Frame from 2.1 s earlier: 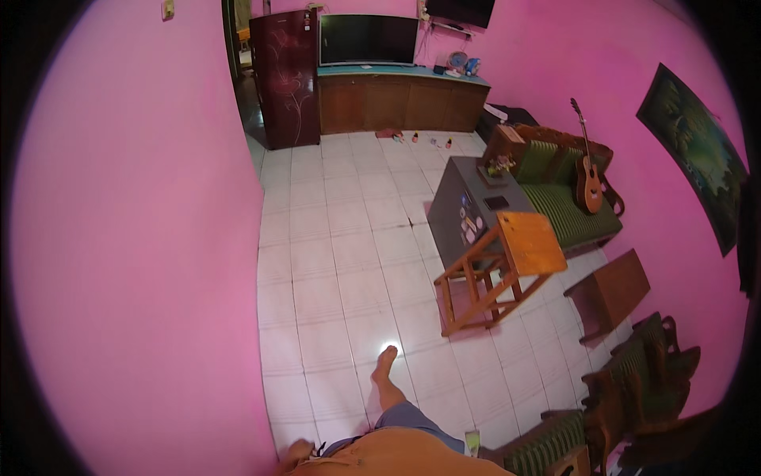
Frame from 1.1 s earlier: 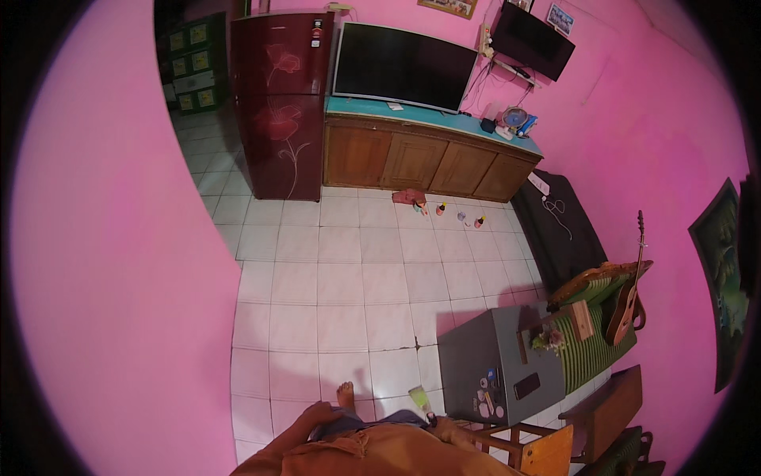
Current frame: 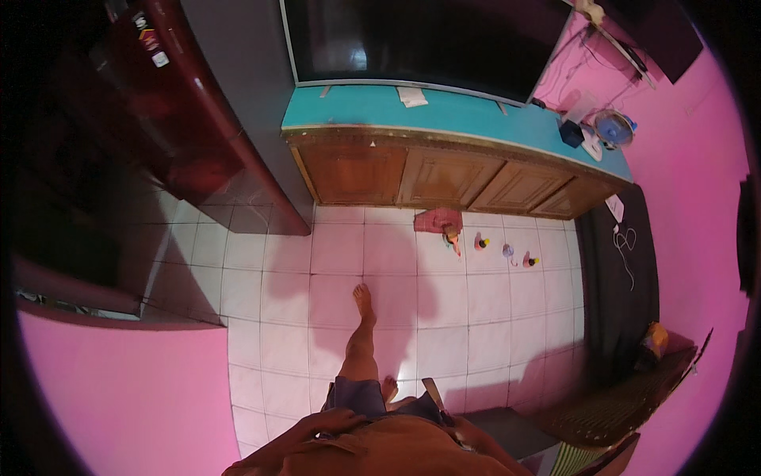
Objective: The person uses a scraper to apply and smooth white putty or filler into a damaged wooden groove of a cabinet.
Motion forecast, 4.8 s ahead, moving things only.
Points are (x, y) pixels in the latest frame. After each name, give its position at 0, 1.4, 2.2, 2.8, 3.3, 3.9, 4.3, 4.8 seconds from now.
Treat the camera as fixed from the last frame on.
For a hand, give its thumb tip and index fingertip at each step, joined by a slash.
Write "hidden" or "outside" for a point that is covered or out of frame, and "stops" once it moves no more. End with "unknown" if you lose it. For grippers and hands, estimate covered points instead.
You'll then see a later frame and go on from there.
green-stained scraper with dark handle: (440, 406) (402, 158) (400, 156) (400, 154) (396, 154) (402, 153) stops
left hand: (366, 418)/(353, 424) (392, 160)/(403, 153) (397, 156)/(410, 156) (397, 154)/(410, 157) (392, 154)/(406, 154) (396, 152)/(410, 149) stops
right hand: (437, 425)/(434, 428) (421, 165)/(417, 160) (416, 160)/(412, 157) (417, 159)/(413, 156) (410, 161)/(411, 152) (414, 157)/(417, 154) (408, 157)/(411, 154) (413, 158)/(417, 156)

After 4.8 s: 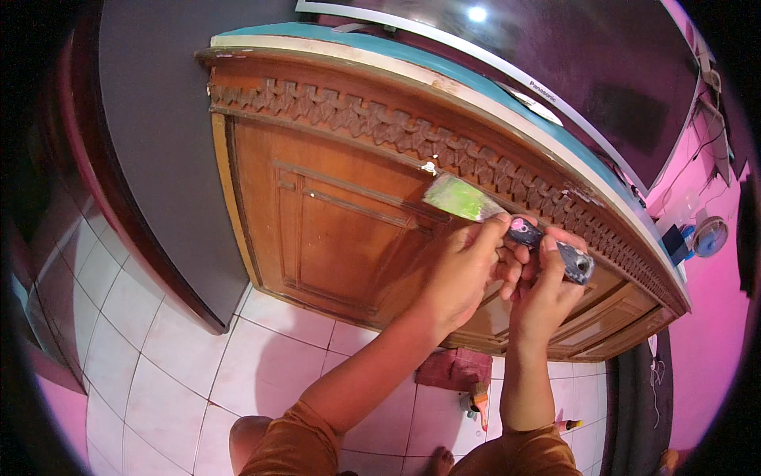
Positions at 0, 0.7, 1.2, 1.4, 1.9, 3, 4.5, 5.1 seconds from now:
green-stained scraper with dark handle: (507, 223) (480, 210) (503, 211) (503, 209) (495, 211) (466, 295) (485, 236) (452, 243)
left hand: (501, 214)/(530, 223) (483, 201)/(507, 213) (499, 206)/(524, 219) (497, 203)/(523, 223) (486, 203)/(511, 208) (472, 311)/(474, 313) (376, 30)/(354, 23) (364, 23)/(338, 25)
right hand: (544, 236)/(548, 233) (528, 219)/(526, 216) (553, 216)/(542, 216) (555, 209)/(542, 215) (545, 214)/(532, 217) (486, 307)/(481, 275) (489, 271)/(486, 213) (456, 251)/(463, 218)

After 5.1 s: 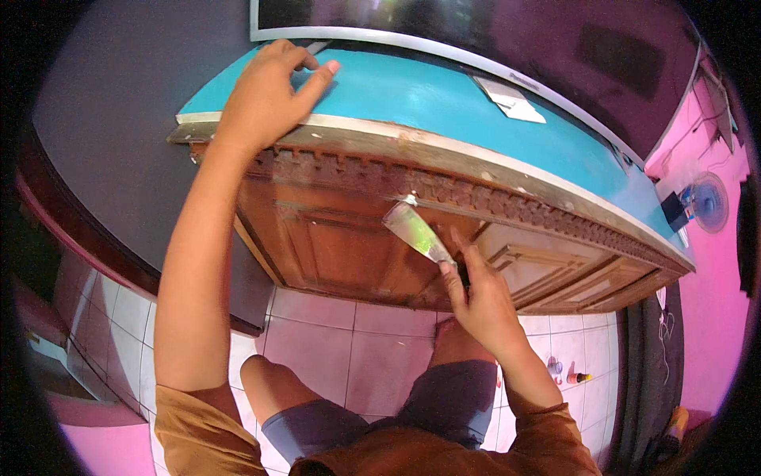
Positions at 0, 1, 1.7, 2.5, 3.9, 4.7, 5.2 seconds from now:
green-stained scraper with dark handle: (445, 259) (429, 307) (463, 293) (471, 261) (488, 239) (485, 230) (478, 229)
left hand: (329, 67)/(305, 66) (315, 68)/(293, 60) (338, 66)/(308, 74) (345, 70)/(312, 78) stops
right hand: (448, 268)/(454, 235) (451, 331)/(452, 315) (489, 301)/(474, 286) (486, 263)/(481, 257) (515, 234)/(506, 233) (516, 218)/(506, 221) (509, 219)/(495, 222)

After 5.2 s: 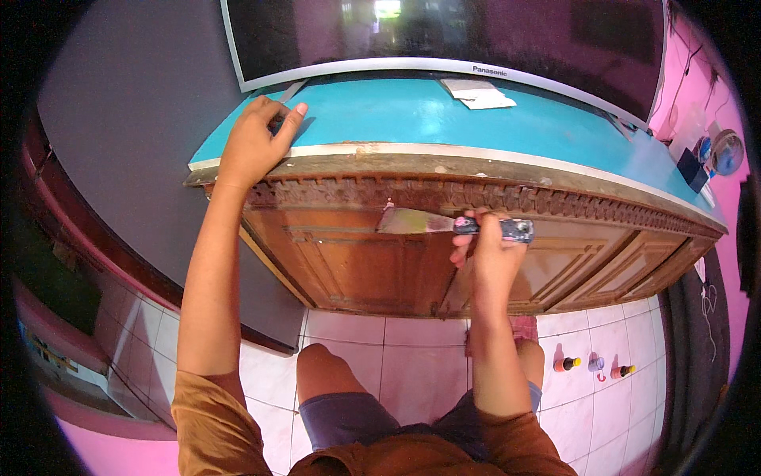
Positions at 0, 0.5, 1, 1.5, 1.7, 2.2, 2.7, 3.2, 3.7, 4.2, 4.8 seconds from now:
green-stained scraper with dark handle: (455, 225) (470, 229) (464, 228) (458, 228) (463, 226) (469, 247) (462, 235) (463, 238) (471, 234) (465, 239) (467, 267)
right hand: (484, 209)/(472, 215) (503, 213)/(491, 224) (503, 209)/(491, 224) (496, 209)/(483, 224) (498, 205)/(488, 222) (504, 243)/(496, 245) (495, 220)/(487, 228) (491, 222)/(487, 229) (502, 218)/(494, 228) (488, 228)/(486, 236) (508, 279)/(488, 258)

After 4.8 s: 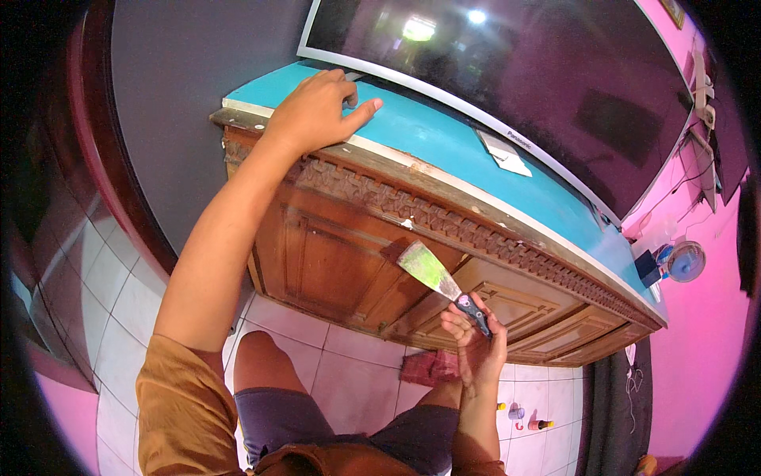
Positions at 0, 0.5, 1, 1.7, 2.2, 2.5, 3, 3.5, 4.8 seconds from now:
green-stained scraper with dark handle: (455, 295) (472, 287) (464, 276) (460, 275) (459, 276) (434, 267) (461, 276) (452, 297) (467, 245)
left hand: (375, 106)/(344, 103) (378, 106)/(346, 104) (379, 106)/(346, 105) (380, 108)/(347, 107) (379, 105)/(348, 103) (379, 106)/(350, 105) (384, 109)/(352, 110) (375, 102)/(345, 99) (381, 91)/(343, 97)
right hand: (490, 313)/(473, 292) (498, 301)/(490, 288) (494, 288)/(484, 278) (495, 289)/(481, 283) (499, 291)/(487, 282) (466, 281)/(455, 277) (487, 289)/(476, 282) (490, 308)/(475, 300) (496, 269)/(490, 244)

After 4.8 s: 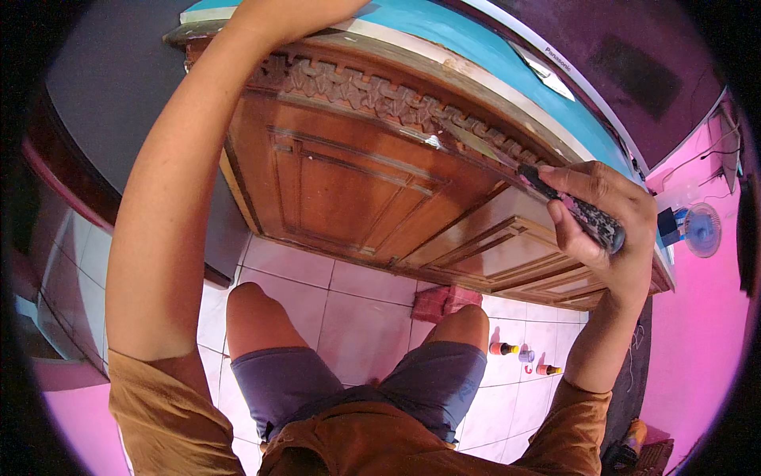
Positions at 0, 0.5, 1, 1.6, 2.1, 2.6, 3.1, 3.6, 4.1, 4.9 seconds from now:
green-stained scraper with dark handle: (523, 174) (523, 166) (521, 158) (515, 157) (512, 167) (515, 162) (517, 159) (522, 169) (514, 168) (517, 177)
right hand: (559, 211)/(555, 176) (557, 197)/(551, 162) (553, 190)/(550, 154) (552, 193)/(548, 158) (545, 194)/(537, 165) (551, 198)/(545, 164) (547, 192)/(544, 161) (556, 208)/(556, 175) (541, 203)/(541, 169) (539, 211)/(543, 182)

